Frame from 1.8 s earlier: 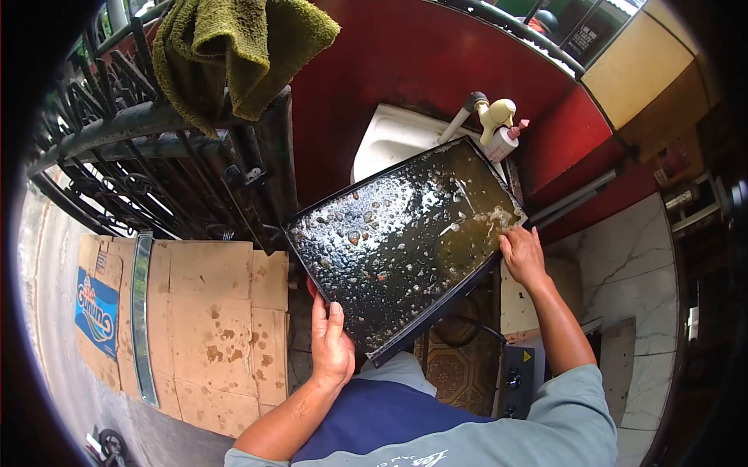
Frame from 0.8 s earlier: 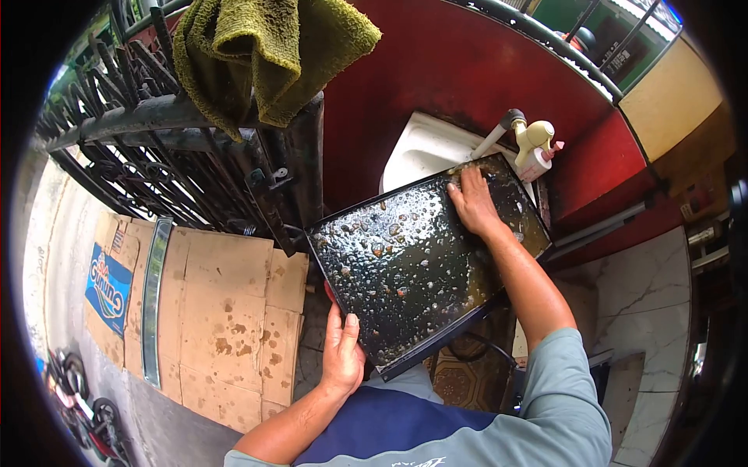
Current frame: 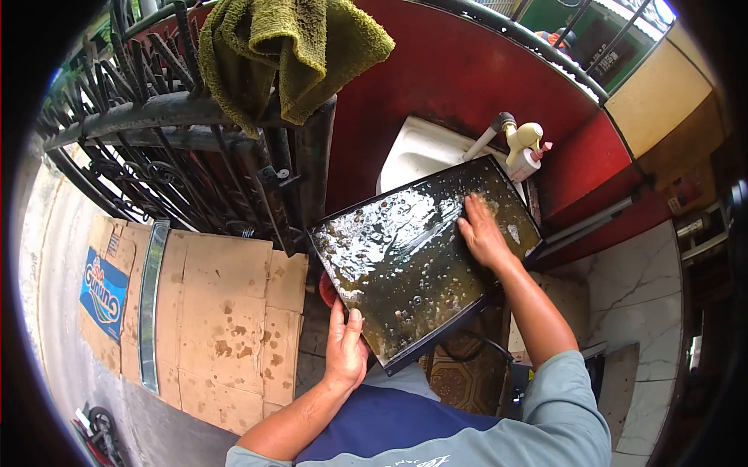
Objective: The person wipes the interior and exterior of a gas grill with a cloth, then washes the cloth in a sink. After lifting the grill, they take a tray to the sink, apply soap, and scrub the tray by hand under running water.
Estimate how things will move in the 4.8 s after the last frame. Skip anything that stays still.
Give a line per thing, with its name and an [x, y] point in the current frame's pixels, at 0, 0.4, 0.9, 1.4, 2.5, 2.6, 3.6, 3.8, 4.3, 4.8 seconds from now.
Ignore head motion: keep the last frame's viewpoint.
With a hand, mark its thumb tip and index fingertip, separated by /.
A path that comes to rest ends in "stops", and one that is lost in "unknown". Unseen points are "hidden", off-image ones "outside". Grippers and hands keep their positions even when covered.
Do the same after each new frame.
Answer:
right hand: [460, 220]/[469, 196] [465, 199]/[465, 197] [465, 196]/[464, 196] [466, 196]/[466, 197] [450, 200]/[451, 200] [444, 206]/[445, 207] [435, 199]/[434, 199] [427, 204]/[427, 204] [440, 196]/[441, 196] [416, 189]/[416, 188]

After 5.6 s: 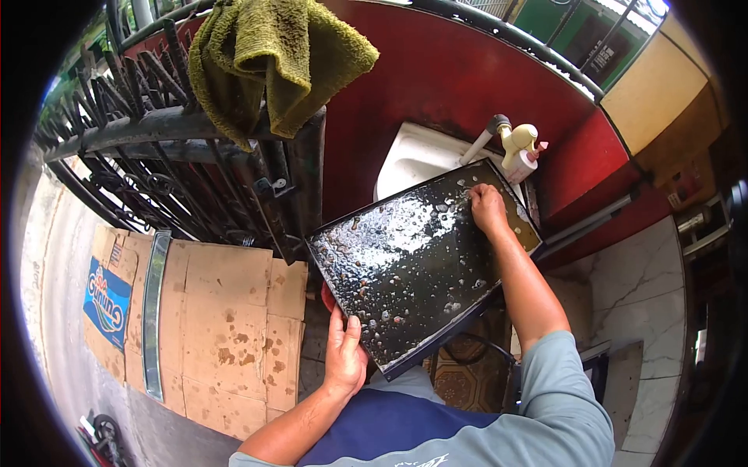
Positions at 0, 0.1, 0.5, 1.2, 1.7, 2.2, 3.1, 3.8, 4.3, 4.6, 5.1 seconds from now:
right hand: [472, 192]/[473, 192] [459, 197]/[459, 198] [458, 193]/[457, 193] [463, 223]/[462, 223] [469, 207]/[468, 208] [465, 207]/[463, 208] [483, 244]/[483, 244] [494, 221]/[497, 219] [483, 197]/[486, 199] [475, 196]/[475, 194] [472, 195]/[474, 195]

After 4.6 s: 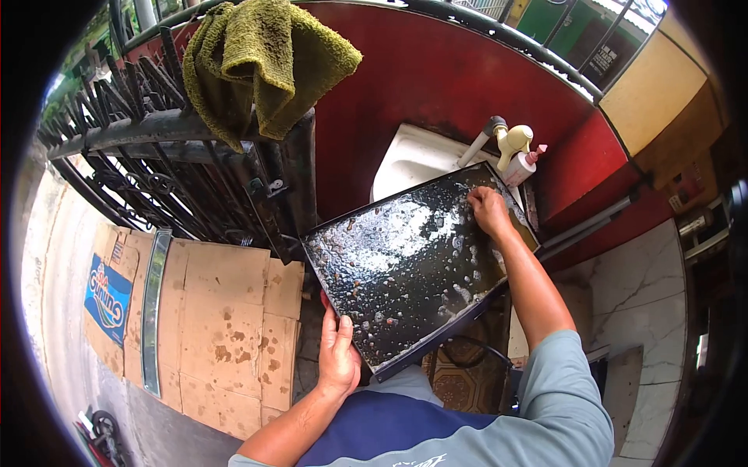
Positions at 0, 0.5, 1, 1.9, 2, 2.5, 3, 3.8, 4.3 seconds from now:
right hand: [471, 198]/[472, 197] [469, 197]/[471, 197] [473, 194]/[475, 195] [474, 202]/[474, 202] [480, 199]/[480, 201] [497, 244]/[499, 244] [500, 230]/[508, 217] [357, 253]/[373, 210] [389, 339]/[365, 311]

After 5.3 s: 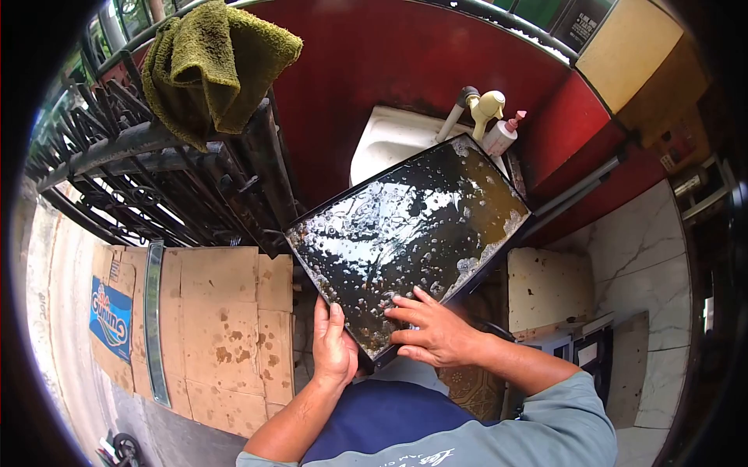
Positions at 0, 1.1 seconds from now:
right hand: [402, 353]/[397, 339] [527, 212]/[528, 208]

